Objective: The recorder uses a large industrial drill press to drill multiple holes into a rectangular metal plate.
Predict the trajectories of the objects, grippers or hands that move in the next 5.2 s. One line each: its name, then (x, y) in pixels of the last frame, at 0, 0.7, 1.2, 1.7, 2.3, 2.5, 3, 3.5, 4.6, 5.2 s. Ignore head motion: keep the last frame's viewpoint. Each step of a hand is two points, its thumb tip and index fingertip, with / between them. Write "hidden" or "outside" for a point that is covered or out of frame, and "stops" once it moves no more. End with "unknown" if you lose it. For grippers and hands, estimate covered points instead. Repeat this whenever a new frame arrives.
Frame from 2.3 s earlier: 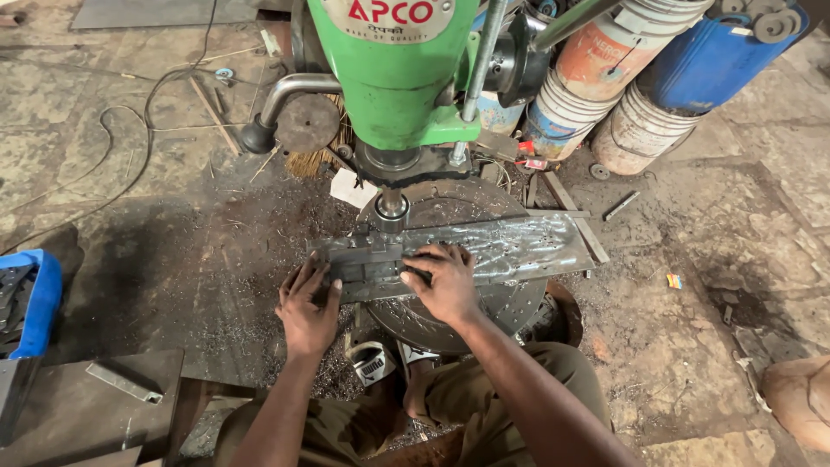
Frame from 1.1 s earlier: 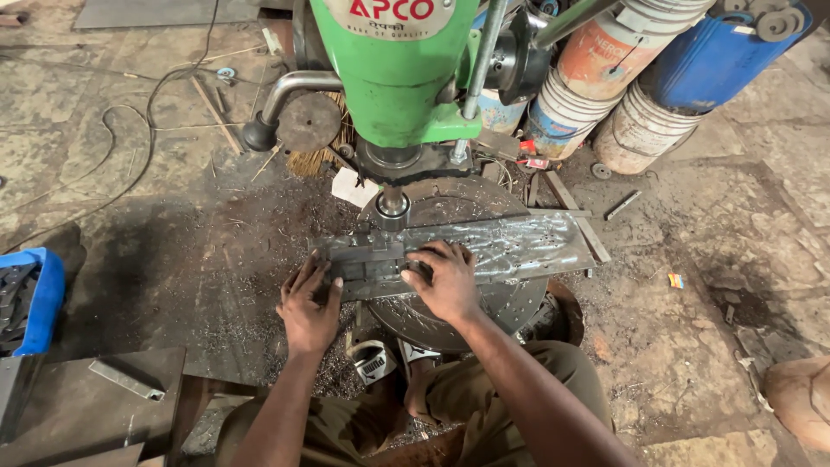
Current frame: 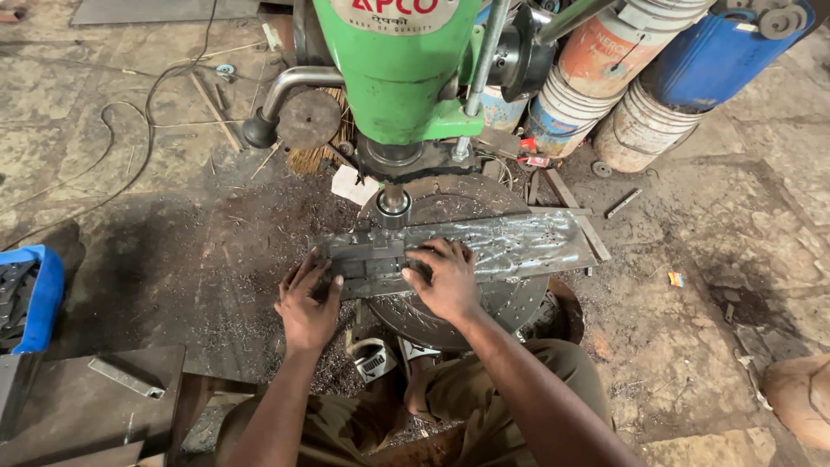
right hand: (404, 278)/(411, 257) (412, 277)/(416, 258) (421, 274)/(426, 258) (422, 275)/(426, 256) (422, 274)/(424, 255) (422, 275)/(423, 256) (421, 274)/(425, 255) (423, 274)/(425, 255) (422, 274)/(423, 256) (413, 275)/(414, 257)

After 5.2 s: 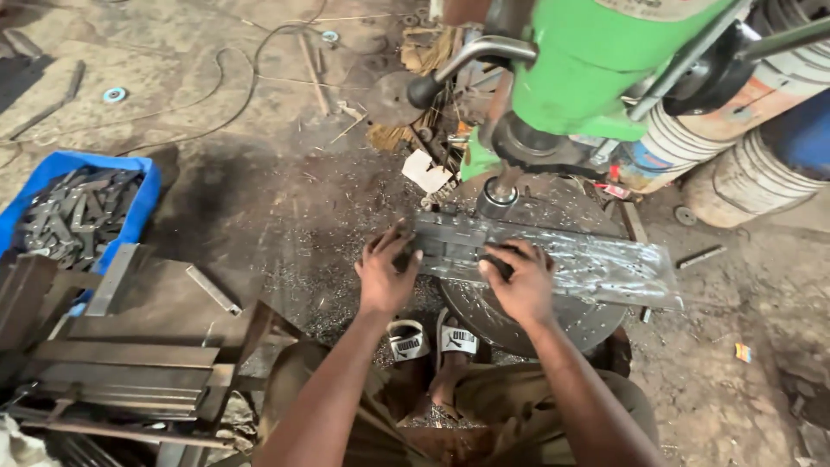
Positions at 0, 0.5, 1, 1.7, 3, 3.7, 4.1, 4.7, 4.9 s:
left hand: (419, 256)/(412, 233) (418, 257)/(411, 236) (417, 256)/(410, 234) (419, 255)/(413, 233) (419, 253)/(414, 231) (418, 251)/(413, 231) (419, 252)/(414, 231) (439, 261)/(436, 242) (440, 261)/(437, 243)

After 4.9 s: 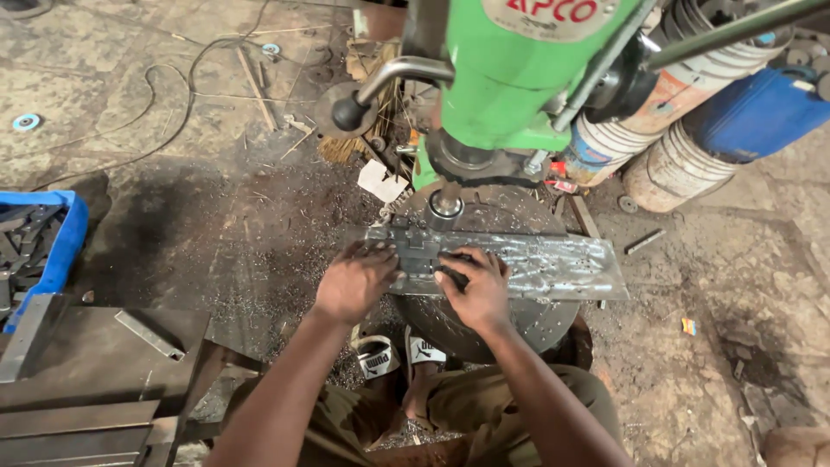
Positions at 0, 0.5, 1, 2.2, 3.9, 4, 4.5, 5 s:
drill press feed lever: (739, 26) (739, 26) (704, 131) (567, 135) hidden hidden hidden hidden
left hand: (397, 278)/(393, 259) (398, 270)/(390, 271) (397, 269)/(393, 258) (392, 259)/(384, 252) (391, 270)/(386, 259) stops
right hand: (438, 279)/(441, 261) (675, 170)/(677, 160) outside/(795, 212) (529, 160)/(529, 163) (680, 142)/(687, 124) (624, 182)/(631, 168) (443, 253)/(443, 245) (439, 259)/(437, 247)

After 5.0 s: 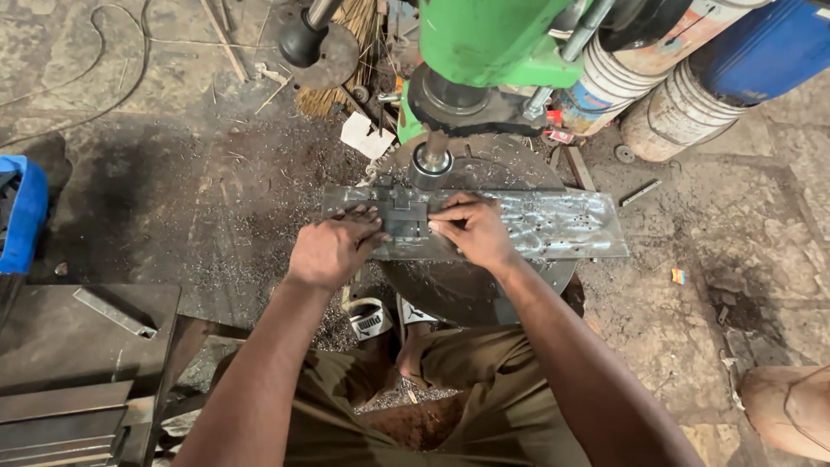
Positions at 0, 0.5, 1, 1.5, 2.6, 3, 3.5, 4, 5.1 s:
drill press feed lever: hidden hidden outside (777, 17) (592, 79) (589, 84) (682, 98) hidden hidden
right hand: (432, 229)/(430, 216) (434, 228)/(430, 216) (695, 141)/(701, 121) (829, 241)/outside (536, 110)/(530, 107) (533, 117)/(528, 115) (709, 221)/(702, 174) unknown

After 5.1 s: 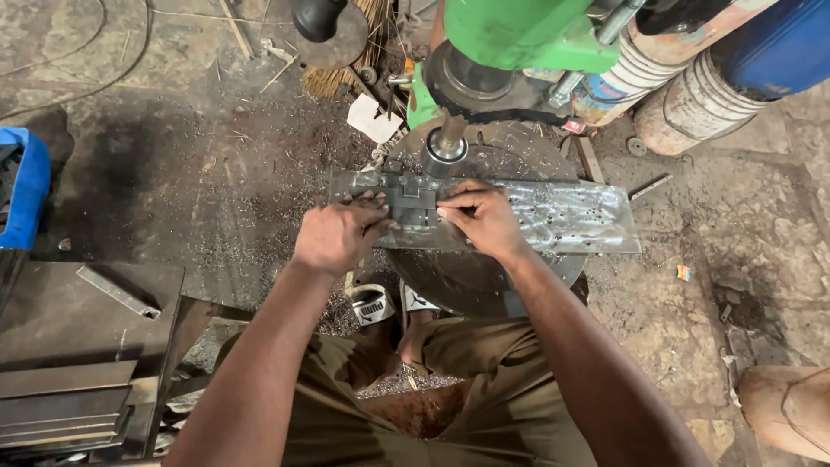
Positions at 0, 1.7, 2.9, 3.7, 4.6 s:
right hand: (441, 213)/(439, 202) outside (564, 105)/(558, 98) (573, 70)/(571, 70) (576, 63)/(566, 79)

